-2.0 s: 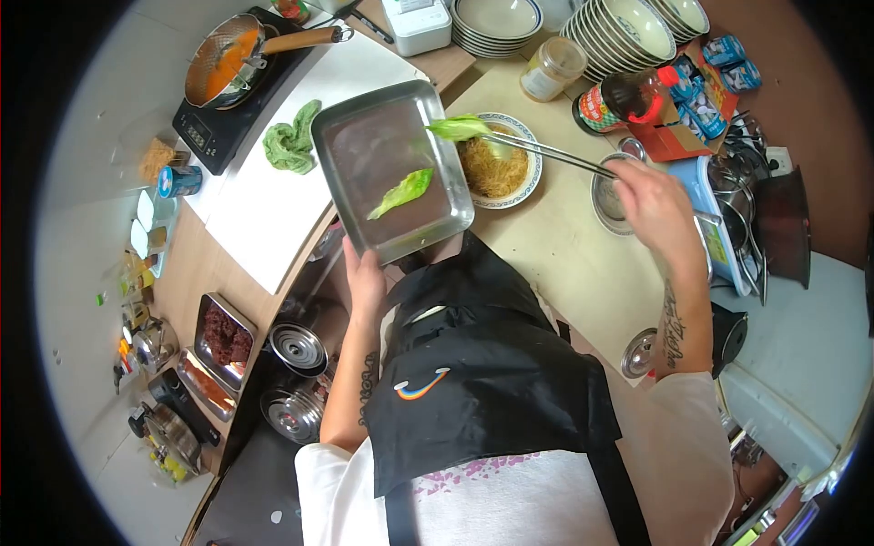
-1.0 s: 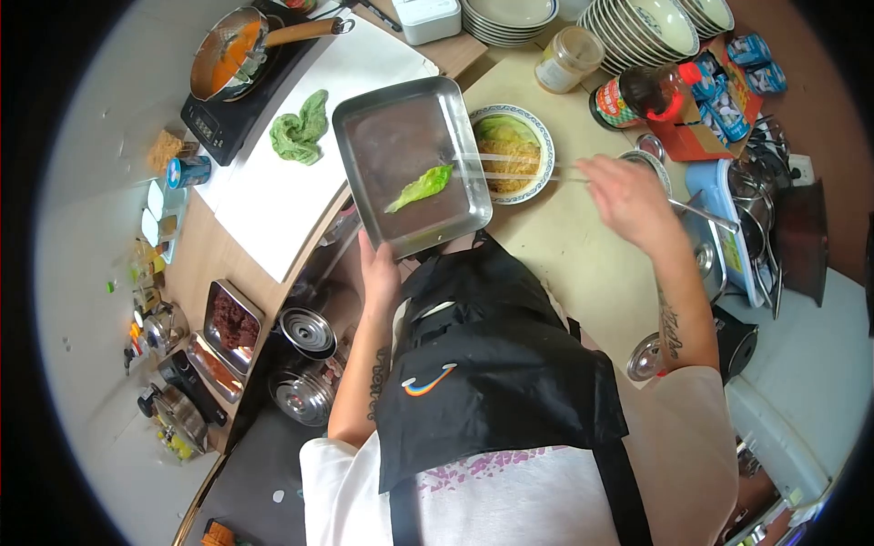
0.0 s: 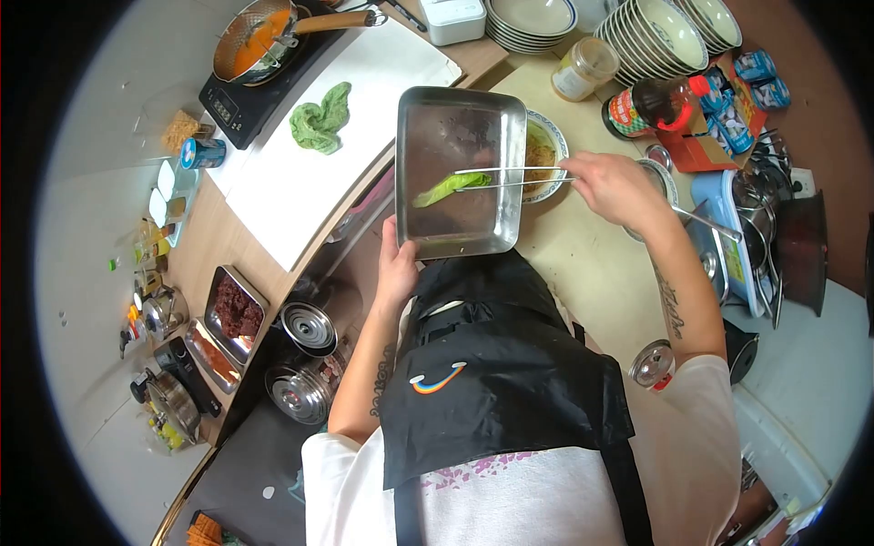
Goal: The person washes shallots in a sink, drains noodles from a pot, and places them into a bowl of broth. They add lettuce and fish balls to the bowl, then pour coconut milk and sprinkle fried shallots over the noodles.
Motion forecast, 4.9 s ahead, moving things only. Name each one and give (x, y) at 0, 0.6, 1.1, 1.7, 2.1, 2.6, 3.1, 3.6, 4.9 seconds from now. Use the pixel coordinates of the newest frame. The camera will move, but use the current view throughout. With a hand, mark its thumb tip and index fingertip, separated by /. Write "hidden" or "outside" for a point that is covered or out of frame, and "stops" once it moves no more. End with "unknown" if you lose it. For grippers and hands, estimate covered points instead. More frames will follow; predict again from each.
rectangular steel tray: (460, 172) (414, 186) (425, 183) (422, 178) (447, 169) (587, 313) (631, 310) stops
metal tongs: (519, 175) (584, 166) (590, 154) (595, 168) (603, 174) (615, 380) (619, 392) (592, 379) (606, 504)
green lettuce leaf: (539, 135) (539, 135) (539, 135) (539, 135) (539, 135) (539, 135) (539, 135) (537, 131) (669, 437)
green lettuce leaf: (453, 187) (514, 138) (533, 136) (533, 141) (533, 141) (533, 141) (533, 141) (538, 140) (663, 439)
patterned bowl of noodle soup: (541, 157) (541, 157) (541, 157) (541, 157) (541, 157) (541, 157) (541, 157) (528, 157) (666, 458)
left hand: (413, 244)/(410, 213) (389, 258)/(385, 232) (397, 254)/(396, 231) (395, 253)/(391, 226) (410, 241)/(408, 214) (534, 312)/(545, 295) (567, 293)/(558, 273) (505, 190)/(497, 161) (657, 463)/(663, 447)
right hand: (578, 180)/(569, 168) (636, 189)/(629, 179) (628, 173)/(624, 164) (633, 196)/(631, 183) (628, 226)/(632, 209) (597, 414)/(611, 406) (604, 425)/(614, 416) (579, 418)/(592, 407) (585, 516)/(586, 512)

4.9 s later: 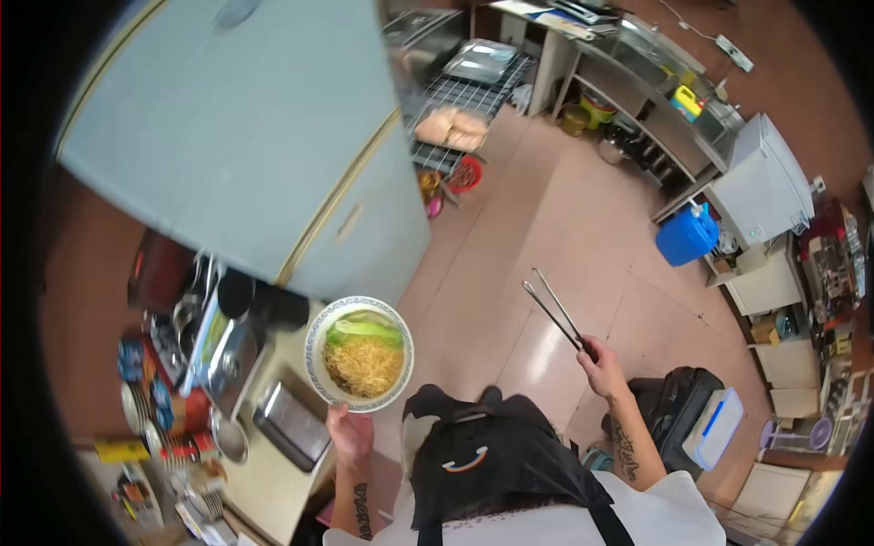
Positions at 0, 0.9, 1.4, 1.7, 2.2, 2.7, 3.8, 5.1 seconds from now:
metal tongs: (557, 311) (641, 98) outside outside outside outside outside outside
green lettuce leaf: (363, 325) (541, 58) (542, 23) (533, 17) (526, 11) (522, 12) (561, 7) (573, 5)
green lettuce leaf: (371, 332) (548, 58) (548, 21) (540, 15) (534, 7) (530, 8) (565, 6) (578, 5)
patterned bowl of noodle soup: (359, 354) (546, 51) (547, 15) (539, 9) (537, 2) (532, 2) outside (576, 1)
glass pan lid: hidden outside outside outside outside (534, 3) stops
left hand: (344, 405)/(346, 373) (538, 47)/(531, 50) (543, 13)/(538, 15) (539, 6)/(533, 10) outside/(535, 3) outside/(527, 4) outside outside/(567, 1)
right hand: (578, 353)/(580, 340) (645, 105)/(649, 112) (617, 5)/(620, 7) outside outside outside/(543, 0) outside/(615, 1) outside

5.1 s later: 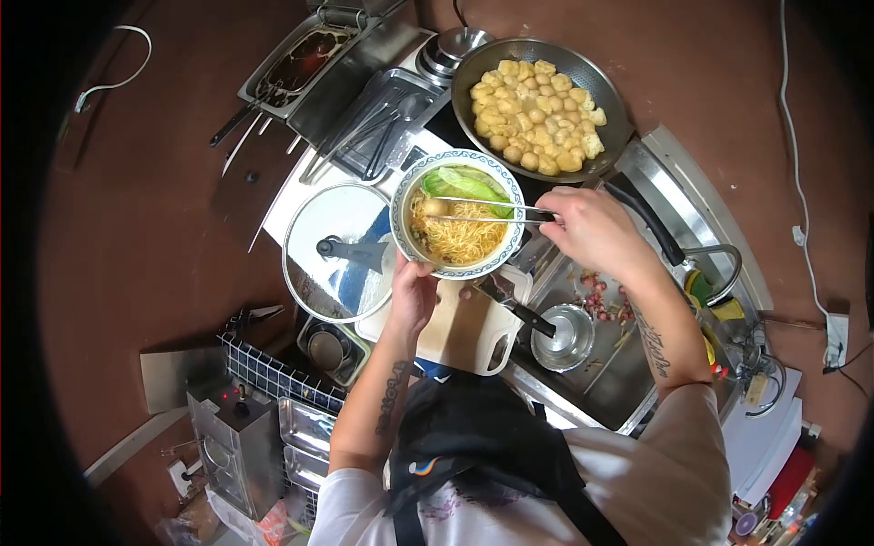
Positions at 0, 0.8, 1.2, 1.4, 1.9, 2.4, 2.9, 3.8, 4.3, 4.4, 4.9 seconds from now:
metal tongs: (494, 212) (510, 208) (569, 153) (557, 158) (495, 230) (569, 164) (495, 219) (560, 189) (587, 150) (583, 148) (519, 232)
round fish ball: (434, 207) (435, 197) (436, 198) (435, 196) (432, 196) (425, 199) stops
round fish ball: hidden (441, 202) (421, 214) (420, 214) (417, 214) (411, 217) stops
round fish ball: hidden hidden (510, 153) (511, 152) (431, 232) (425, 241) stops
round fish ball: hidden hidden hidden hidden hidden (526, 158) (434, 220) stops
yellow tofu puff: hidden hidden hidden hidden hidden hidden hidden (488, 183) (464, 226) (464, 226) (452, 240)
yellow tofu puff: hidden hidden hidden hidden hidden hidden hidden hidden hidden (542, 135) (456, 228)
left hand: (427, 264)/(424, 228) (427, 260)/(423, 223) (425, 261)/(420, 224) (424, 260)/(419, 223) (422, 259)/(418, 221) (418, 264)/(411, 224) stops
right hand: (552, 224)/(551, 208) (572, 226)/(568, 206) (611, 183)/(611, 168) (605, 177)/(606, 166) (556, 248)/(554, 229) (618, 181)/(619, 167) (556, 238)/(551, 218) (637, 212)/(633, 200) (634, 177)/(633, 162) (628, 167)/(629, 155) (589, 241)/(583, 225)

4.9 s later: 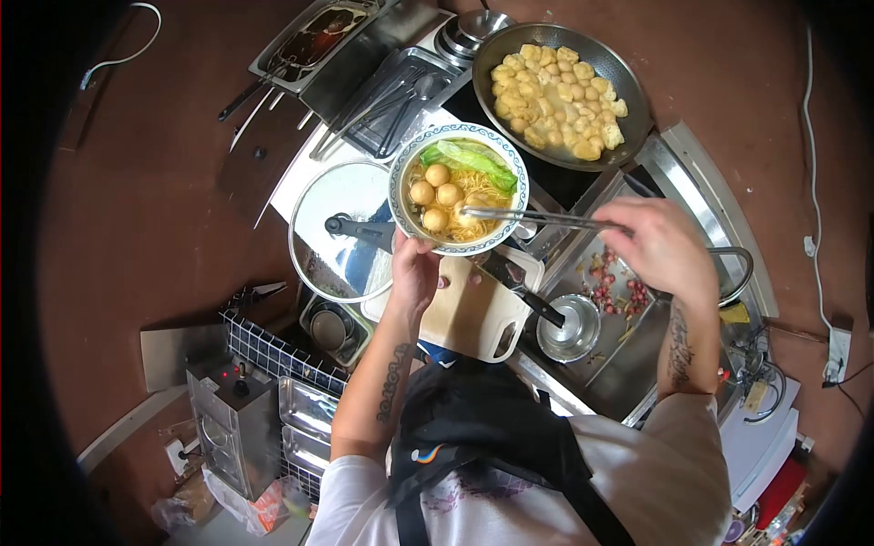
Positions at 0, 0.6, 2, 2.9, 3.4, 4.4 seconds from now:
metal tongs: (539, 217) (550, 212) (499, 210) (572, 143) (551, 178) (548, 123)
green lettuce leaf: (467, 153) (467, 152) (454, 162) (447, 168) (447, 168) (346, 268)
green lettuce leaf: (482, 164) (482, 164) (470, 172) (464, 178) (464, 178) (365, 272)
patterned bowl of noodle soup: (459, 190) (457, 190) (448, 202) (441, 210) (444, 209) (359, 310)
round fish ball: (437, 175) (435, 177) (425, 188) (418, 196) (421, 195) (335, 302)
round fish ball: (422, 192) (420, 196) (410, 207) (403, 216) (406, 215) (329, 323)
round fish ball: (434, 220) (433, 223) (427, 234) (422, 242) (424, 241) (361, 339)
round fish ball: (448, 195) (446, 197) (438, 208) (430, 218) (432, 218) (352, 320)
round fish ball: hidden hidden hidden (516, 125) (471, 163) (356, 294)
yellow tofu puff: (467, 222) (465, 224) (455, 236) (448, 244) (451, 243) (374, 341)
yellow tofu puff: (475, 209) (483, 205) (472, 221) (465, 228) (467, 227) (386, 322)
yellow tofu puff: hidden hidden (472, 199) (469, 204) (471, 203) (383, 298)
left hand: (426, 237)/(422, 200) (428, 244)/(421, 202) (416, 254)/(404, 213) (411, 262)/(409, 224) (412, 261)/(410, 223) (346, 374)/(340, 332)
right hand: (611, 231)/(606, 214) (617, 241)/(613, 224) (575, 229)/(570, 208) (619, 162)/(620, 147) (606, 202)/(606, 183) (563, 190)/(571, 166)

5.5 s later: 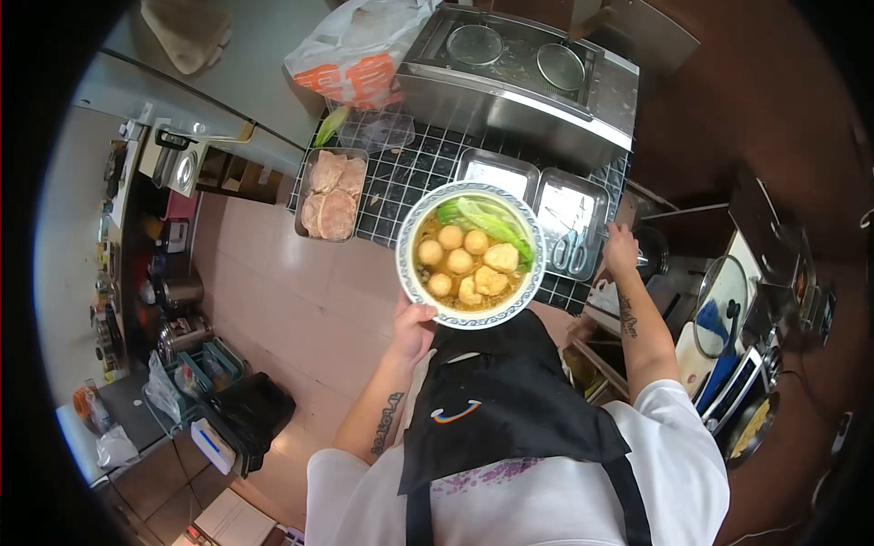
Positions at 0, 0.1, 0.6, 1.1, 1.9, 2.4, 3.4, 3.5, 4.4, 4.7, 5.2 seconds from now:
green lettuce leaf: (482, 213) (460, 212) (368, 209) (228, 243) (122, 244) (115, 220) (117, 208) stops
green lettuce leaf: (497, 227) (475, 224) (381, 214) (231, 242) (122, 242) (115, 217) (116, 206) stops
patterned bowl of noodle soup: (471, 255) (449, 253) (368, 247) (233, 268) (123, 253) (116, 226) (117, 211) stops
round fish ball: (451, 236) (428, 236) (346, 242) (222, 271) (120, 258) (114, 230) (116, 215) stops
round fish ball: (430, 253) (409, 253) (337, 261) (222, 286) (121, 265) (114, 236) (116, 219) stops
round fish ball: (440, 284) (421, 284) (354, 284) (232, 296) (123, 266) (115, 235) (117, 218) stops
round fish ball: (460, 261) (439, 260) (361, 257) (230, 277) (122, 257) (115, 229) (117, 214) stops
round fish ball: (475, 242) (453, 241) (365, 234) (228, 260) (121, 251) (114, 225) (116, 211) stops
yellow tofu puff: (470, 291) (450, 289) (379, 277) (241, 286) (124, 257) (116, 229) (118, 212) stops
yellow tofu puff: (490, 281) (472, 277) (391, 259) (242, 270) (123, 250) (116, 223) (117, 208) stops
yellow tofu puff: (501, 257) (480, 253) (391, 235) (240, 253) (123, 244) (116, 219) (118, 206) stops
left hand: (431, 309)/(425, 262) (415, 309)/(415, 262) (350, 306)/(352, 269) (231, 312)/(231, 291) (121, 270)/(124, 267) (114, 239)/(115, 237) (114, 222)/(118, 223) (113, 227)/(118, 228) (111, 247)/(114, 246) stops
right hand: (609, 238)/(609, 223) (609, 230)/(607, 217) (581, 207)/(585, 185) (310, 246)/(308, 240) (146, 223)/(149, 220) (121, 203)/(123, 201) (104, 211)/(103, 206) stops

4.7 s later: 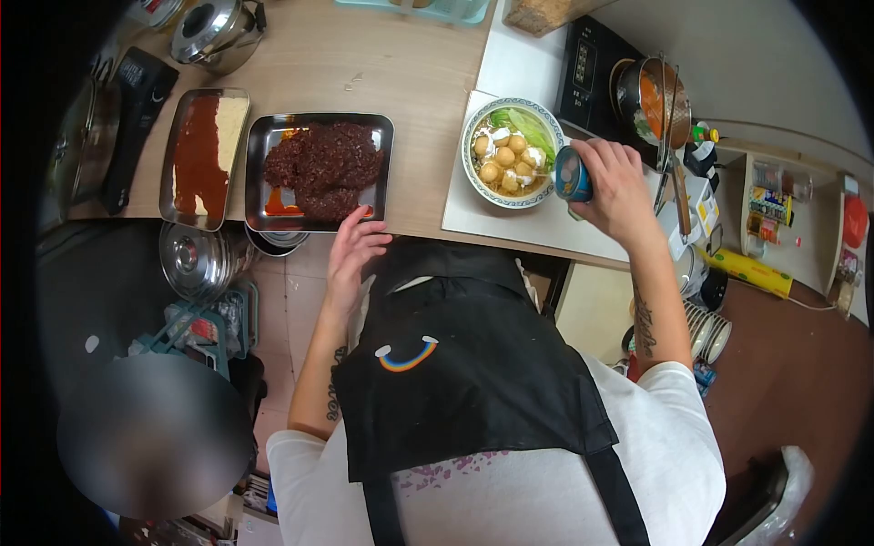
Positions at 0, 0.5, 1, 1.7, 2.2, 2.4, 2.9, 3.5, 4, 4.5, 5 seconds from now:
blue coconut milk can: (575, 173) (567, 157) (572, 144) (539, 53) stops
clear container of fried shallots: (546, 14) (546, 14) (546, 14) (546, 14) outside outside (665, 87) (584, 222) (588, 221) (578, 215) (670, 145)
left hand: (366, 248)/(366, 207) (365, 244)/(366, 203) (366, 243)/(366, 204) (420, 236)/(413, 189) (430, 246)/(416, 203) (416, 261)/(400, 221) (385, 260)/(377, 216) (386, 264)/(387, 218) (386, 267)/(387, 221) (399, 256)/(401, 211) (405, 250)/(405, 207)
right hand: (578, 199)/(577, 144) (565, 186)/(574, 127) (569, 171)/(581, 116) (547, 67)/(562, 30) (563, 1)/outside outside (702, 111)/(710, 39) (585, 228)/(605, 166) (590, 229)/(613, 164) (578, 233)/(599, 157) (698, 184)/(724, 108)

